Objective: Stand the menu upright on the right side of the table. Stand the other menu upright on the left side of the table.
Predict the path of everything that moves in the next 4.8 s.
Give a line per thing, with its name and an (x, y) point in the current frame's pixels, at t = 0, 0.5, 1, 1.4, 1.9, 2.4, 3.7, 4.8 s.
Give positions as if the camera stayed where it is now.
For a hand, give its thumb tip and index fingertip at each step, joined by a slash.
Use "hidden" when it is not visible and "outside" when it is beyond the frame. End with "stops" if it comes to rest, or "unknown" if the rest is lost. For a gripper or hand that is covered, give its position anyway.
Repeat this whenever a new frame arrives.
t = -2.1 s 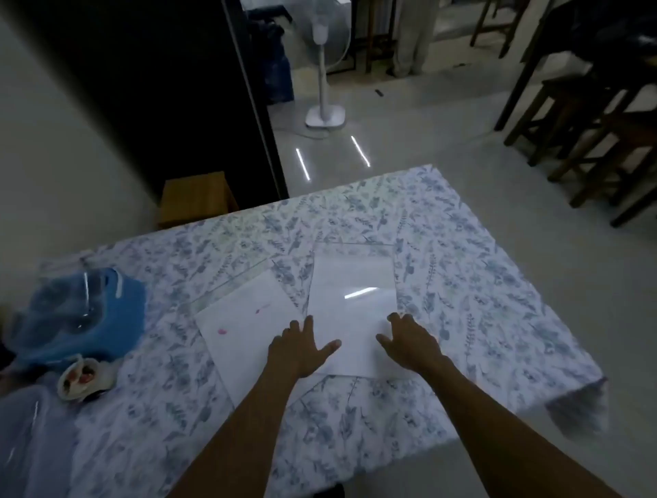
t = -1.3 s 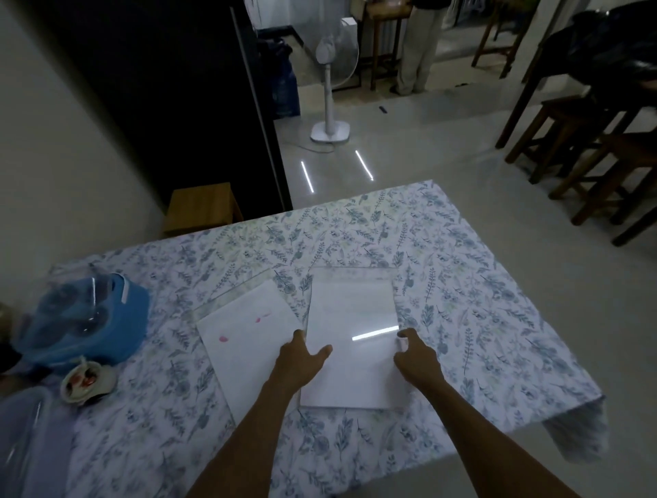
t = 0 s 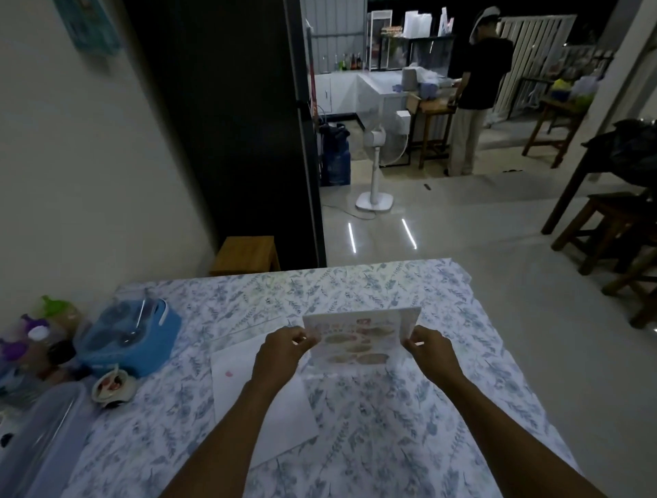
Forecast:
Thai food menu stand: (360, 342) (354, 315) stops
Chinese food menu stand: (251, 390) (251, 390) (251, 390) (251, 390) (251, 390) (251, 390) (232, 457) (225, 350)
left hand: (319, 334)/(308, 346) (319, 307)/(310, 315) (322, 311)/(306, 312) (315, 342)/(299, 340) (239, 415)/(224, 414) (219, 416)/(207, 419) (164, 486)/(178, 475) (167, 342)/(171, 345)
right hand: (404, 337)/(404, 334) (390, 319)/(397, 318) (387, 326)/(404, 313) (384, 355)/(403, 336) (300, 418)/(314, 387) (284, 416)/(300, 392) (307, 483)/(287, 467) (274, 336)/(281, 350)

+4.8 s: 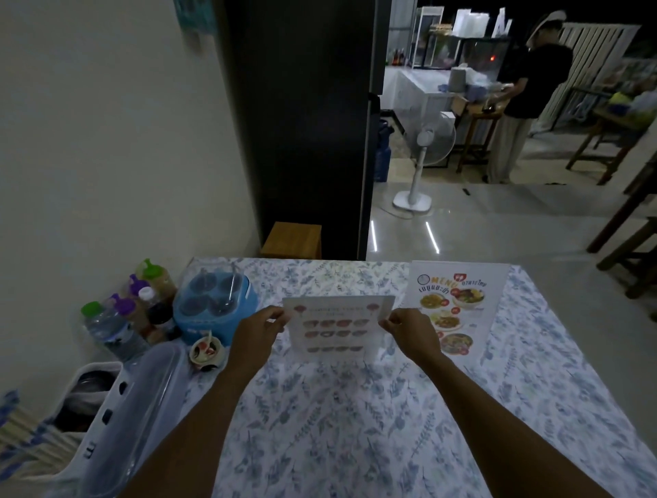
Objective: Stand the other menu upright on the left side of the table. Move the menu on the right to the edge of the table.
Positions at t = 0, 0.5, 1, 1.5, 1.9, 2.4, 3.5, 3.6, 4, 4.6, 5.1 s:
Thai food menu stand: (454, 313) (454, 313) (454, 313) (454, 313) (454, 313) (454, 313) (444, 306) (446, 307) (474, 313) (552, 306) (530, 271)
Chinese food menu stand: (338, 329) (335, 314) (335, 308) stops
left hand: (287, 315)/(288, 318) (289, 292)/(289, 298) (289, 284)/(290, 287) (291, 289)/(290, 297) (302, 296)/(291, 305) (350, 308)/(338, 317) (419, 326)/(396, 315) (421, 324)/(401, 313) (444, 326)/(430, 309) (525, 313)/(505, 301) (504, 279)/(484, 271)
right hand: (382, 321)/(389, 335) (377, 304)/(382, 303) (372, 305)/(380, 297) (376, 303)/(381, 298) (385, 305)/(397, 299) (434, 329)/(446, 322) (477, 329)/(485, 326) (480, 329)/(487, 327) (510, 340)/(519, 336) (587, 337)/(596, 339) (555, 290)/(562, 292)

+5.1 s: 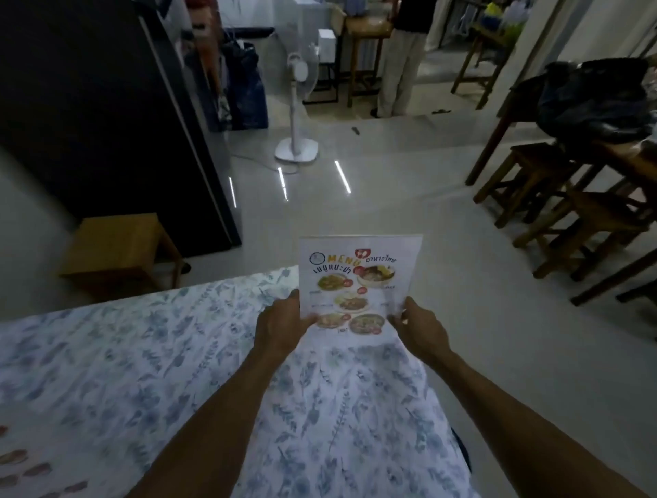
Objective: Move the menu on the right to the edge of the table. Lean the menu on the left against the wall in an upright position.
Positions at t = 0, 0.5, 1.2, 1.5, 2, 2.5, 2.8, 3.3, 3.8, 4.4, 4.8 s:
Thai food menu stand: (355, 292) (345, 237) (336, 223) stops
Chinese food menu stand: (36, 462) (36, 462) (36, 462) (36, 462) (36, 462) (36, 462) (36, 462) (36, 462) (36, 462) (13, 450) outside
left hand: (322, 312)/(303, 298) (322, 256)/(299, 248) (315, 246)/(292, 239) (316, 247)/(294, 241) (316, 247)/(291, 240) (297, 270)/(273, 263) (270, 321)/(244, 311) (121, 470)/(97, 451) outside outside outside
right hand: (387, 312)/(399, 308) (376, 250)/(386, 246) (370, 240)/(378, 243) (367, 245)/(377, 246) (374, 250)/(385, 242) (372, 269)/(384, 257) (345, 308)/(358, 292) (181, 436)/(207, 403) outside/(106, 460) (90, 470)/(97, 453) (76, 414)/(89, 398)

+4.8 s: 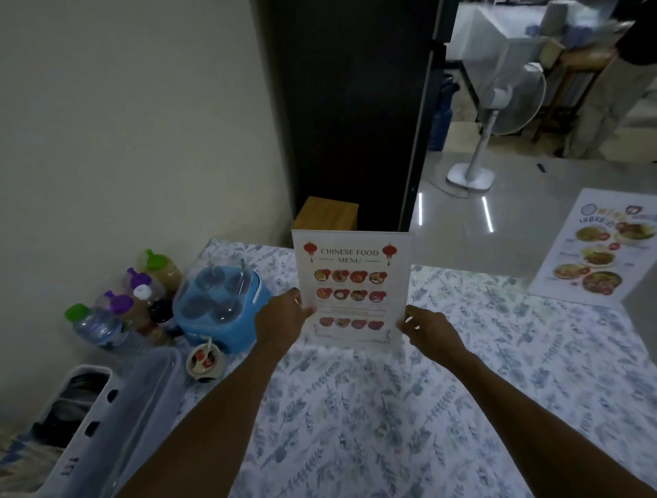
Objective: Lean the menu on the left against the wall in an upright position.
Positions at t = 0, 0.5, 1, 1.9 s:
Chinese food menu stand: (351, 290) (327, 223) (242, 209) (221, 208)
left hand: (317, 303)/(303, 303) (293, 230)/(282, 230) (217, 221)/(206, 222) (198, 223)/(190, 225)
right hand: (399, 322)/(397, 316) (357, 260)/(359, 258) (269, 231)/(275, 235) (251, 231)/(255, 236)

